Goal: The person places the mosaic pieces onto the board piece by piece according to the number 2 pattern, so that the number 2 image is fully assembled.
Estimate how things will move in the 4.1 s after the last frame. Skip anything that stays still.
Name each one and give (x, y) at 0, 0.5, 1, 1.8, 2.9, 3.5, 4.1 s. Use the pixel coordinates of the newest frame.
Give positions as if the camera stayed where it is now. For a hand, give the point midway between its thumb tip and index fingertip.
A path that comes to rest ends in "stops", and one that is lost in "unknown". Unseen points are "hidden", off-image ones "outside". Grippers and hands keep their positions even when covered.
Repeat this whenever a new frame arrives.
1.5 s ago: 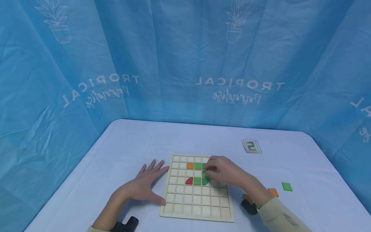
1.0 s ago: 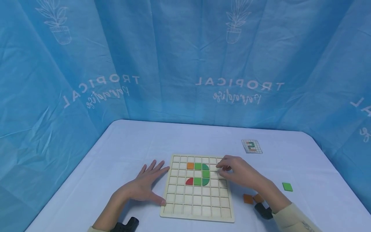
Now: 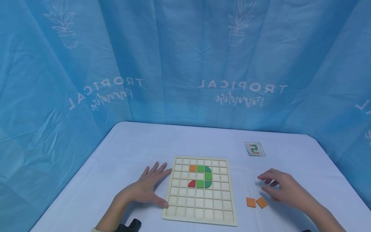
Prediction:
green square tile: (291, 189) (291, 189) (291, 189) (289, 191) (272, 187) (259, 185) (244, 182)
right hand: (253, 183) (268, 183) (278, 186) (280, 190) (262, 186) (250, 184) (237, 182)

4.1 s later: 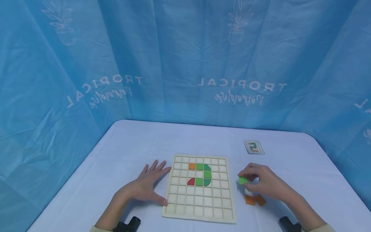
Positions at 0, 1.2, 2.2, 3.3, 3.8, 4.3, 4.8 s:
green square tile: (243, 180) (209, 177) (191, 189) stops
right hand: (236, 181) (202, 177) (184, 190) (196, 184) (210, 185) (229, 188) (238, 192)

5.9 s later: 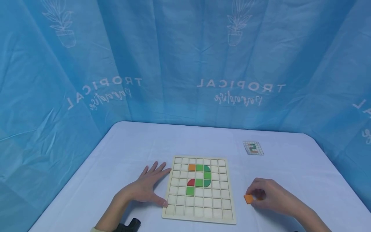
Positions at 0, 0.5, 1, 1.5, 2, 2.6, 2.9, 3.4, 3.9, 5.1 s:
orange square tile: (249, 198) (248, 199) (246, 197) (238, 194) (226, 193) (208, 193) (199, 195) (192, 201) stops
right hand: (243, 199) (242, 200) (240, 199) (231, 195) (220, 194) (201, 194) (192, 195) (186, 202) (185, 202) (221, 194)

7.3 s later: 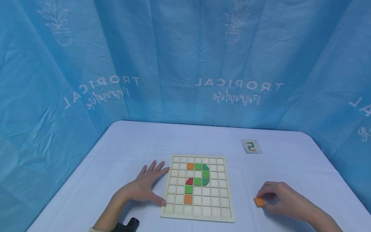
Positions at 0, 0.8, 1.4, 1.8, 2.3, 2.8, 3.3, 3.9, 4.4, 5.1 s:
orange square tile: (259, 202) (249, 196) (237, 193) (227, 193) (215, 194) (205, 196) (198, 200) stops
right hand: (254, 202) (244, 197) (233, 193) (223, 193) (210, 195) (200, 196) (194, 200) (193, 200) (204, 196) (229, 190)

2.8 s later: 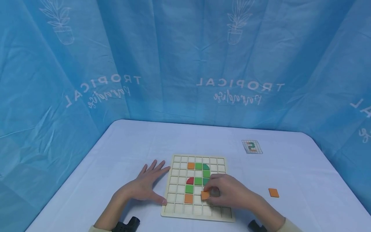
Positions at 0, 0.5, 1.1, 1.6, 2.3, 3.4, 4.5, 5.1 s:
orange square tile: (205, 195) (199, 199) stops
orange square tile: (274, 193) (274, 193) (274, 193) (274, 193) (274, 193) (274, 193) (273, 196) (260, 192)
right hand: (200, 196) (194, 199) (194, 200) (205, 195) (229, 190) (264, 190) (267, 197) (254, 193)

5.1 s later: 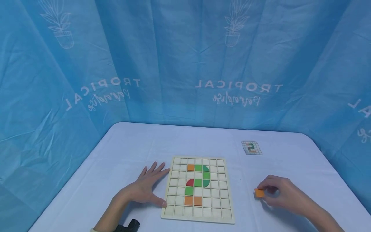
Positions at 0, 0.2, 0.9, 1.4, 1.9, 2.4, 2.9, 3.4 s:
orange square tile: (260, 193) (256, 192) (241, 193) (227, 193) (214, 194) (207, 201) stops
right hand: (254, 194) (250, 193) (236, 193) (223, 193) (209, 196) (203, 201) (203, 201) (217, 194)

